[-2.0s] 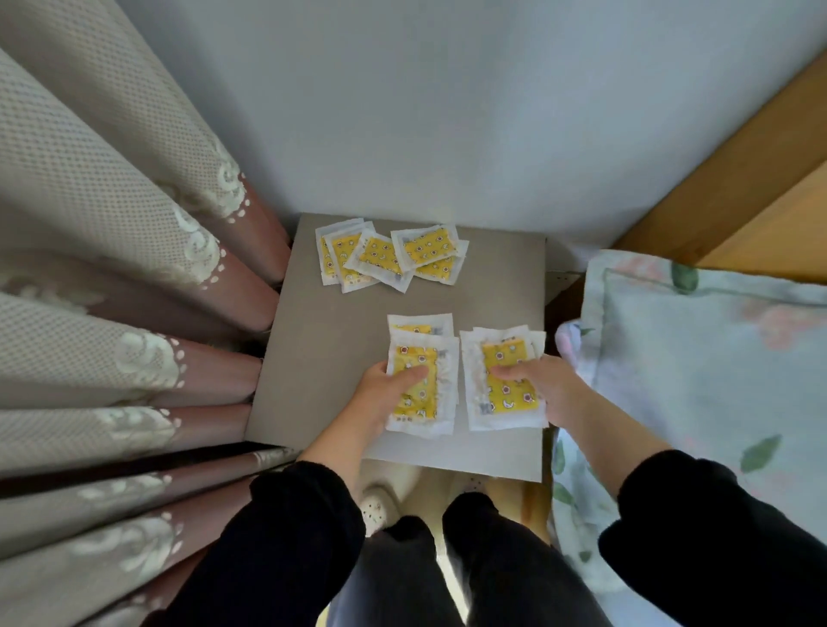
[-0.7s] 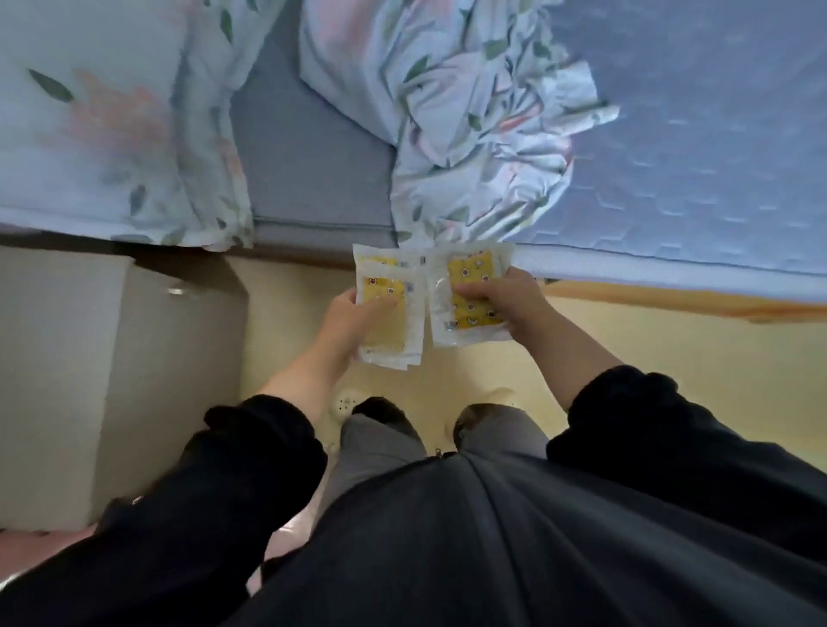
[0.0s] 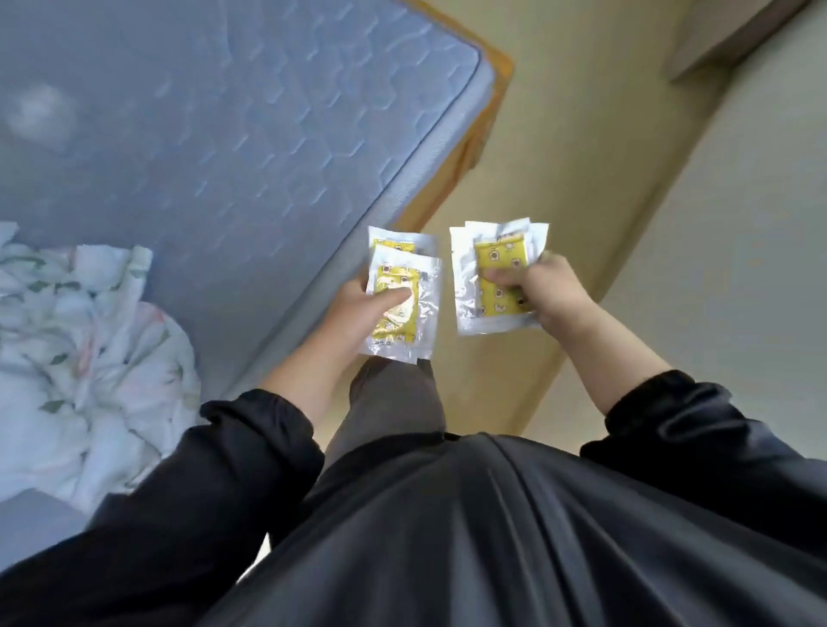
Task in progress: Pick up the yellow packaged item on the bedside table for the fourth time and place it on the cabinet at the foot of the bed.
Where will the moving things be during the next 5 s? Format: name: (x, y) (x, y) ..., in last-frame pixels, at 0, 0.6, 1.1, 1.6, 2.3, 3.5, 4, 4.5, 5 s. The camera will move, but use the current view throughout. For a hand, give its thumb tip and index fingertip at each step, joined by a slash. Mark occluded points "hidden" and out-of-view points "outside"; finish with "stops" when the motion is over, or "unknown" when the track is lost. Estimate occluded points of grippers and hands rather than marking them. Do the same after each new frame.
stack of yellow packets: (402, 295) (605, 28) outside outside outside outside outside outside outside
stack of yellow packets: (499, 275) (695, 24) outside outside outside outside outside outside outside
left hand: (411, 291)/(402, 285) (622, 13)/(601, 24) outside outside outside outside outside outside outside
right hand: (483, 279)/(489, 267) (678, 26)/(684, 28) outside outside outside outside outside outside outside

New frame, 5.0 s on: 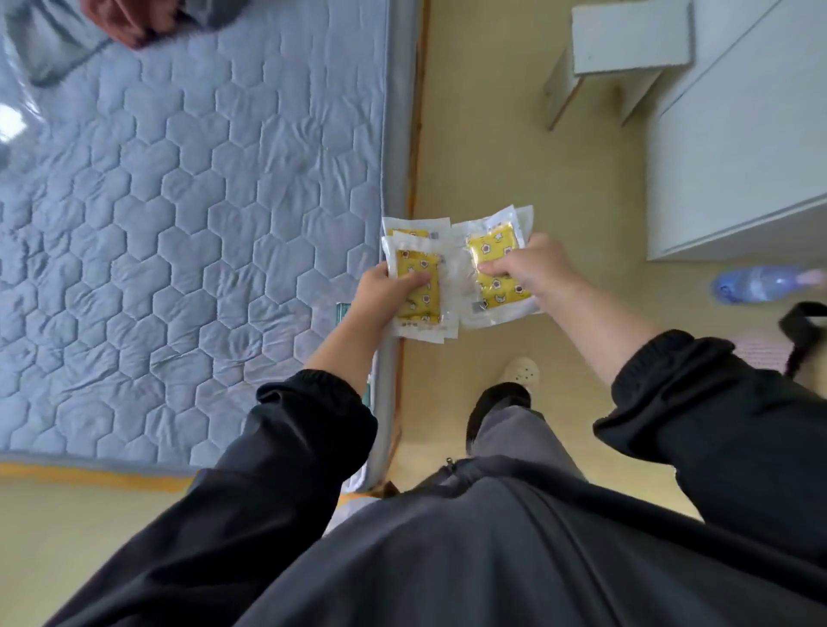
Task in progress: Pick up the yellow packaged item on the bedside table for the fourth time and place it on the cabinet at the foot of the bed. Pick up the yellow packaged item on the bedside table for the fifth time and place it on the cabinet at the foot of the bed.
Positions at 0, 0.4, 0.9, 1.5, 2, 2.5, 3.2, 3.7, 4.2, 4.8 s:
stack of yellow packets: (419, 279) (471, 149) outside outside outside outside outside outside outside hidden
stack of yellow packets: (495, 266) (572, 106) outside outside outside outside outside outside outside hidden
left hand: (428, 276)/(422, 273) (499, 110)/(490, 110) outside outside outside outside outside outside outside unknown
right hand: (477, 265)/(496, 253) (550, 98)/(572, 100) outside outside outside outside outside outside outside unknown

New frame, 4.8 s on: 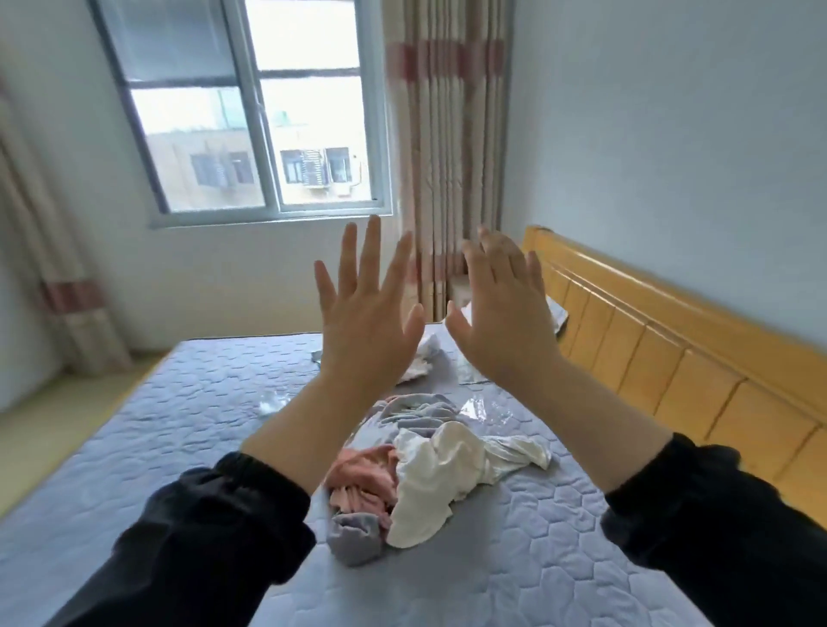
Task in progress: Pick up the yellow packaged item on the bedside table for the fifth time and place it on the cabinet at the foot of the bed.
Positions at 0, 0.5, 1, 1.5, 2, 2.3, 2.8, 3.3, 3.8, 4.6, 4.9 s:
left hand: (416, 301)/(402, 230) (99, 332)/(71, 270) outside outside outside outside outside outside outside (100, 271)/(106, 262) (146, 260)/(152, 253)
right hand: (456, 308)/(469, 251) (153, 319)/(146, 268) outside outside outside outside outside outside outside (103, 269)/(117, 265) (151, 260)/(163, 257)

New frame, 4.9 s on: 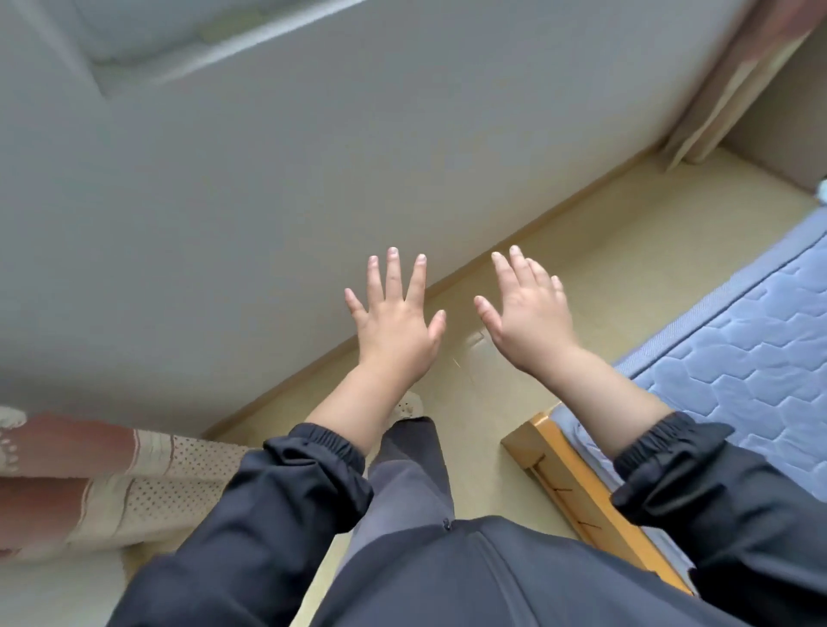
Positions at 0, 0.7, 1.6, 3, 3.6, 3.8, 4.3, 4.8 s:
left hand: (441, 305)/(417, 250) (586, 93)/(590, 58) outside outside outside outside outside outside
right hand: (479, 297)/(500, 253) (615, 87)/(648, 69) outside outside outside outside outside outside

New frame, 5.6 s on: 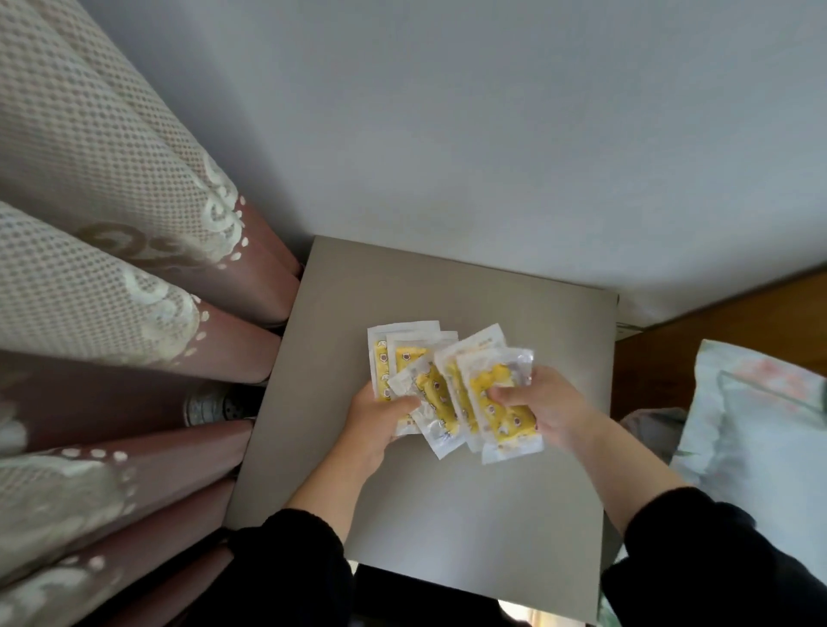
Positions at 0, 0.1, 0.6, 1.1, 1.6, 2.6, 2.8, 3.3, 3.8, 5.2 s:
small bunch of yellow packets: (408, 370) (418, 370) (437, 390) (429, 485) outside hidden hidden hidden hidden hidden
small bunch of yellow packets: (495, 397) (489, 404) (508, 425) (524, 551) outside hidden hidden hidden hidden hidden
left hand: (419, 405)/(417, 378) (430, 406)/(427, 380) (462, 423)/(452, 396) (446, 528)/(441, 499) outside unknown
right hand: (477, 400)/(478, 383) (477, 409)/(475, 389) (500, 423)/(488, 403) (520, 559)/(498, 523) outside unknown

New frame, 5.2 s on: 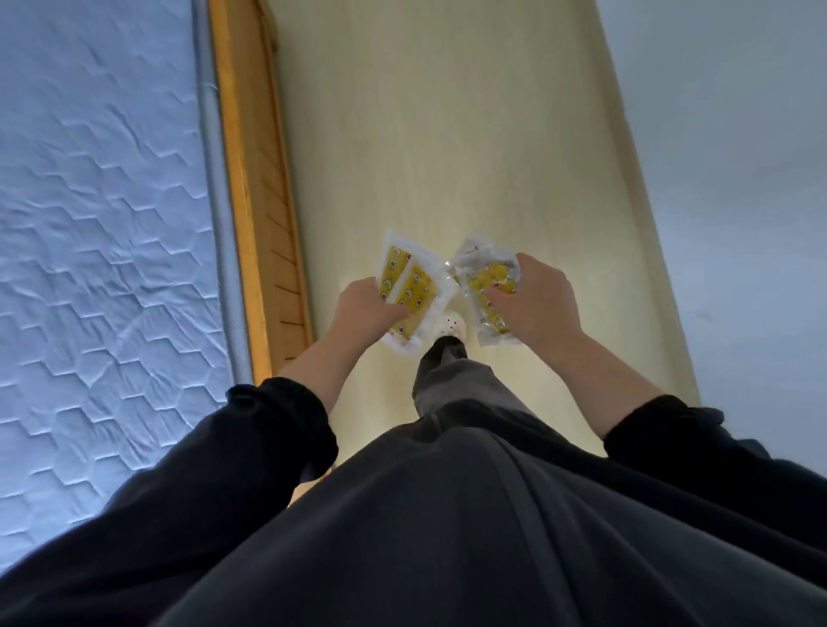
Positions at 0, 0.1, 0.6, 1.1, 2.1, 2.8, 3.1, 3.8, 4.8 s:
small bunch of yellow packets: (411, 291) (404, 233) (339, 19) outside outside outside outside outside outside
small bunch of yellow packets: (488, 288) (483, 221) outside outside outside outside outside outside outside
left hand: (406, 311)/(397, 306) (399, 254)/(388, 253) (333, 36)/(328, 37) outside outside outside outside outside outside
right hand: (493, 281)/(503, 275) (488, 213)/(494, 207) outside outside outside outside outside outside outside

